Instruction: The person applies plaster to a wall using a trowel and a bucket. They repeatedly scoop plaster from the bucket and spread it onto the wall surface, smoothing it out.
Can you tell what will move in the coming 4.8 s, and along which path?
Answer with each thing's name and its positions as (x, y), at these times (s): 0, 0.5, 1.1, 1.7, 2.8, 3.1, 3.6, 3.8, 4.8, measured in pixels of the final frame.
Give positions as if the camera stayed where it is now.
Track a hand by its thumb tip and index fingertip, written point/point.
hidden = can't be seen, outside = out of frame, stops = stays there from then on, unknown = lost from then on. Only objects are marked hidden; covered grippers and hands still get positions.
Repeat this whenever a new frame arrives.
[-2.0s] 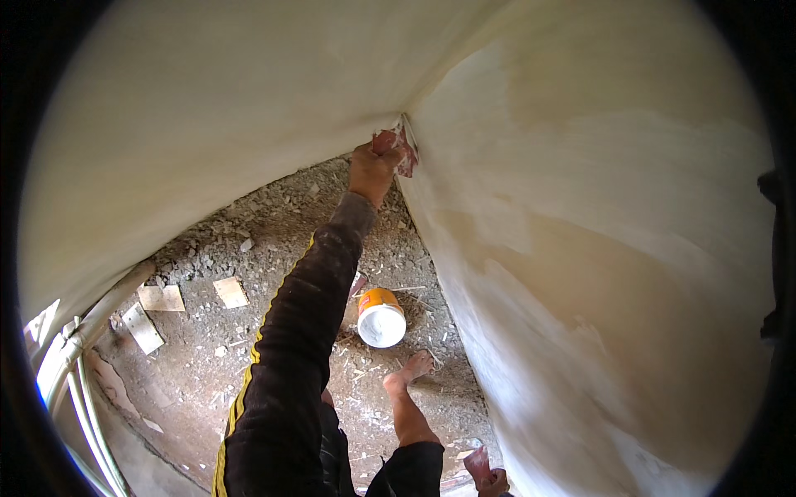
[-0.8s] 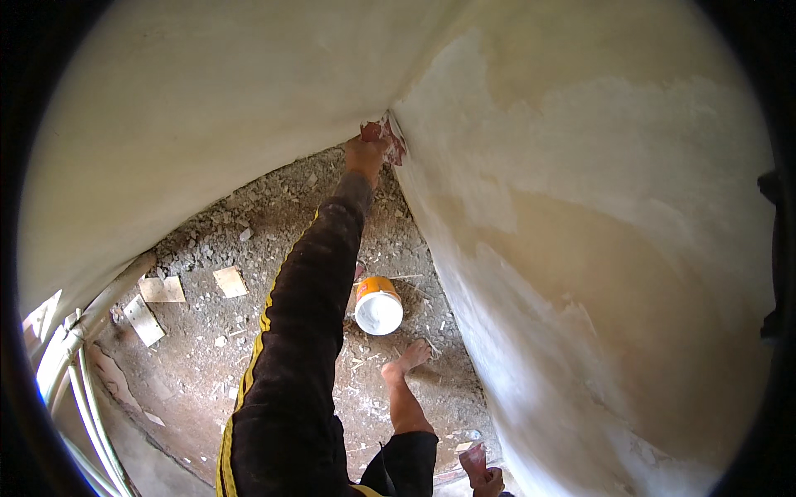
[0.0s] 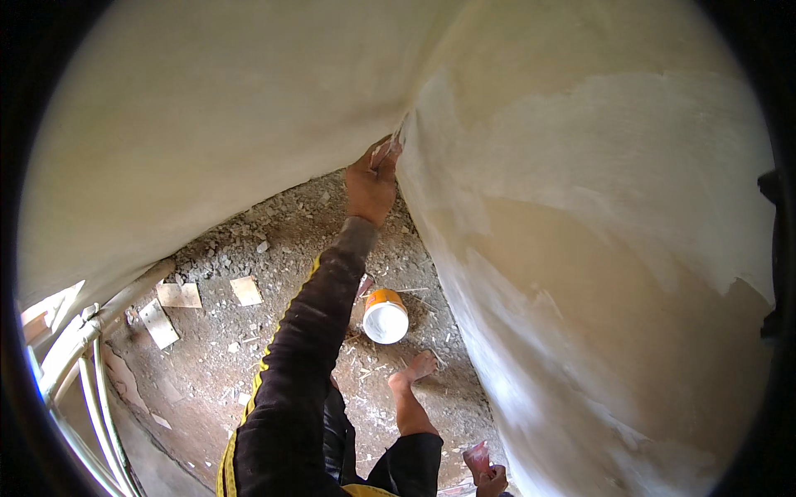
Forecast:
small red plastic scraper: (388, 150) (420, 147) (394, 156) (398, 143) (396, 159) (389, 191) (438, 262) (407, 233) (455, 240)
left hand: (395, 153)/(392, 137) (412, 176)/(419, 140) (397, 159)/(394, 153) (405, 145)/(401, 138) (396, 163)/(387, 152) (392, 196)/(389, 188) (434, 266)/(435, 250) (412, 242)/(408, 237) (455, 263)/(452, 241)
right hand: (481, 465)/(487, 473) (471, 473)/(479, 479) (477, 474)/(485, 482) (485, 474)/(493, 472) (471, 479)/(479, 481) (476, 480)/(483, 478) (489, 484)/(493, 479) (495, 483)/(499, 478) (497, 476)/(502, 473)

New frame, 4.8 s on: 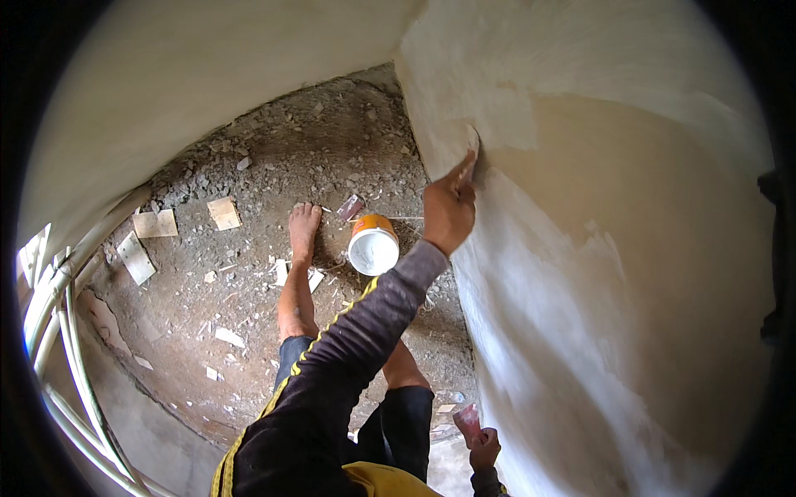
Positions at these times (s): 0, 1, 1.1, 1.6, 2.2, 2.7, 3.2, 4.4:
small red plastic scraper: (469, 162) (356, 105) (364, 1) hidden hidden hidden hidden hidden
large red plastic scraper: (468, 424) (383, 391) (385, 448) hidden hidden hidden hidden hidden
left hand: (466, 189)/(464, 163) (251, 334)/(246, 147) (256, 356)/(168, 112) unknown
right hand: (477, 437)/(483, 434) (479, 462)/(512, 391) outside/(550, 428) unknown

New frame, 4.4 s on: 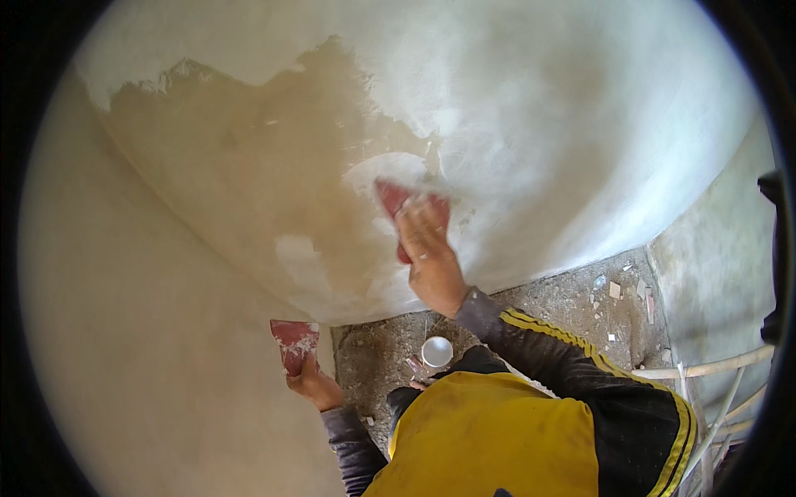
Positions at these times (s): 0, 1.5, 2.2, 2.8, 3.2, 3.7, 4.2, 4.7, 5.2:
small red plastic scraper: (295, 342) (358, 399) (440, 360) (436, 369) (437, 362) (391, 392) (387, 406) (379, 397) (381, 396)
large red plastic scraper: (410, 209) (476, 300) (506, 306) (470, 327) (454, 342) (418, 372) (435, 358) (461, 359) (470, 359)
orange and white plaster bucket: (437, 353) (437, 353) (437, 353) (437, 353) (431, 352) (394, 379) (383, 389) stops
left hand: (308, 355)/(300, 349) (365, 401)/(360, 400) (444, 365)/(440, 364) (434, 376)/(436, 375) (437, 368)/(438, 367) (394, 402)/(393, 401) (391, 409)/(385, 409) (382, 395)/(383, 399) (383, 394)/(383, 396)
right hand: (412, 240)/(402, 204) (491, 294)/(482, 290) (520, 301)/(510, 302) (470, 314)/(465, 318) (456, 330)/(450, 334) (417, 357)/(412, 361) (437, 347)/(432, 350) (465, 346)/(459, 347) (473, 347)/(470, 346)

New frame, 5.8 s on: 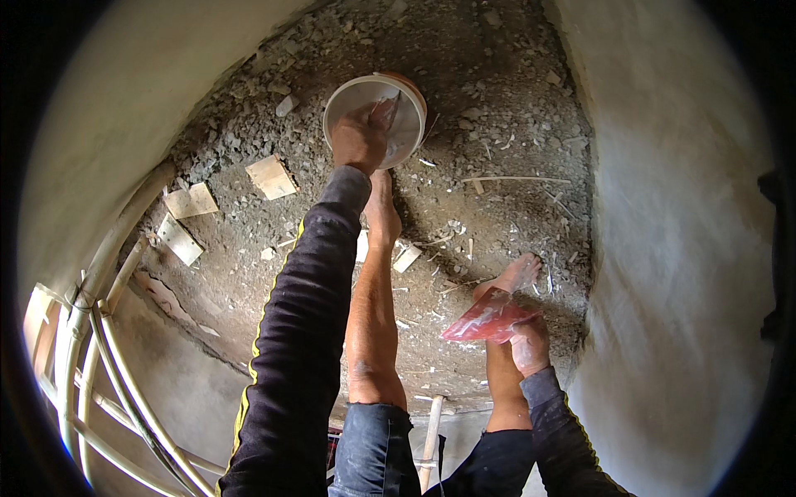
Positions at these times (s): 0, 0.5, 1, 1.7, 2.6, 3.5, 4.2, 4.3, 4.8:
small red plastic scraper: (383, 114) (380, 133) (326, 170) (691, 88) (655, 105) hidden hidden hidden hidden
large red plastic scraper: (491, 318) (496, 323) (526, 347) (540, 419) (551, 431) (563, 470) outside outside outside
left hand: (382, 113)/(381, 104) (366, 135)/(369, 126) (314, 181)/(321, 164) (673, 128)/(684, 82) (652, 111)/(649, 95) unknown
right hand: (517, 326)/(519, 315) (520, 331)/(522, 319) (546, 366)/(546, 350) (556, 436)/(554, 429) (566, 448)/(565, 442) (575, 486)/(579, 475) outside outside outside

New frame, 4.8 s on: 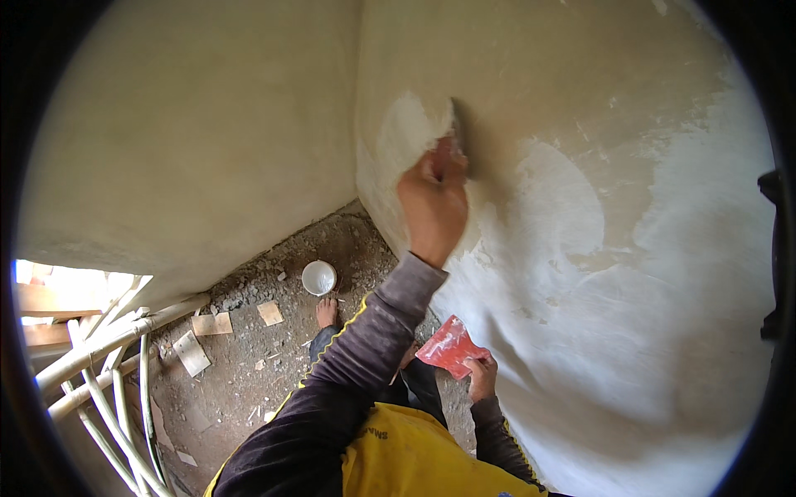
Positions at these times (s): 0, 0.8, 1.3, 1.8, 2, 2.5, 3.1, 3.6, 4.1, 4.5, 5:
small red plastic scraper: (448, 145) (382, 211) (419, 209) (392, 203) (394, 200) (410, 193) (479, 228) (505, 245) (447, 180) (497, 191) (586, 283)
large red plastic scraper: (450, 347) (471, 367) (465, 368) (469, 362) (465, 367) (466, 358) (476, 359) (472, 369) (476, 371) (494, 379) (499, 379)
left hand: (458, 161)/(457, 160) (384, 212)/(382, 209) (417, 224)/(414, 204) (391, 203)/(389, 200) (394, 202)/(391, 198) (411, 197)/(412, 193) (467, 239)/(467, 225) (479, 246)/(484, 227) (446, 180)/(447, 175) (506, 195)/(510, 194) (562, 297)/(590, 275)
right hand: (467, 362)/(468, 355) (489, 377)/(488, 371) (483, 375)/(482, 370) (487, 369)/(486, 365) (483, 373)/(482, 369) (484, 365)/(483, 361) (492, 364)/(491, 362) (488, 377)/(489, 376) (491, 380)/(493, 380) (509, 385)/(508, 385) (512, 386)/(513, 386)

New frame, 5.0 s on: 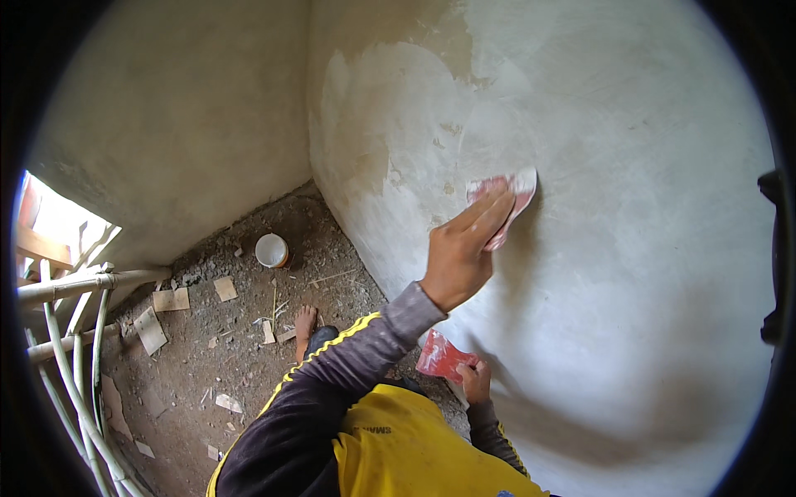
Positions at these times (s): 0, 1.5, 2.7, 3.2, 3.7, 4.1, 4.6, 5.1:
small red plastic scraper: (507, 203) (477, 57) (396, 182) (343, 204) (347, 222) (350, 210) (352, 181) (362, 166)
large red plastic scraper: (444, 358) (452, 370) (455, 395) (447, 378) (416, 388) (410, 381) (427, 384) (440, 391)
left hand: (482, 225)/(508, 188) (458, 68)/(470, 46) (398, 202)/(393, 177) (343, 206)/(341, 203) (346, 223)/(342, 221) (349, 210)/(347, 209) (356, 183)/(352, 179) (367, 172)/(366, 165)
right hand: (460, 367)/(461, 368) (466, 378)/(470, 381) (470, 404)/(470, 398) (464, 384)/(468, 384) (431, 392)/(434, 391) (426, 384)/(428, 384) (444, 389)/(443, 385) (458, 398)/(463, 398)

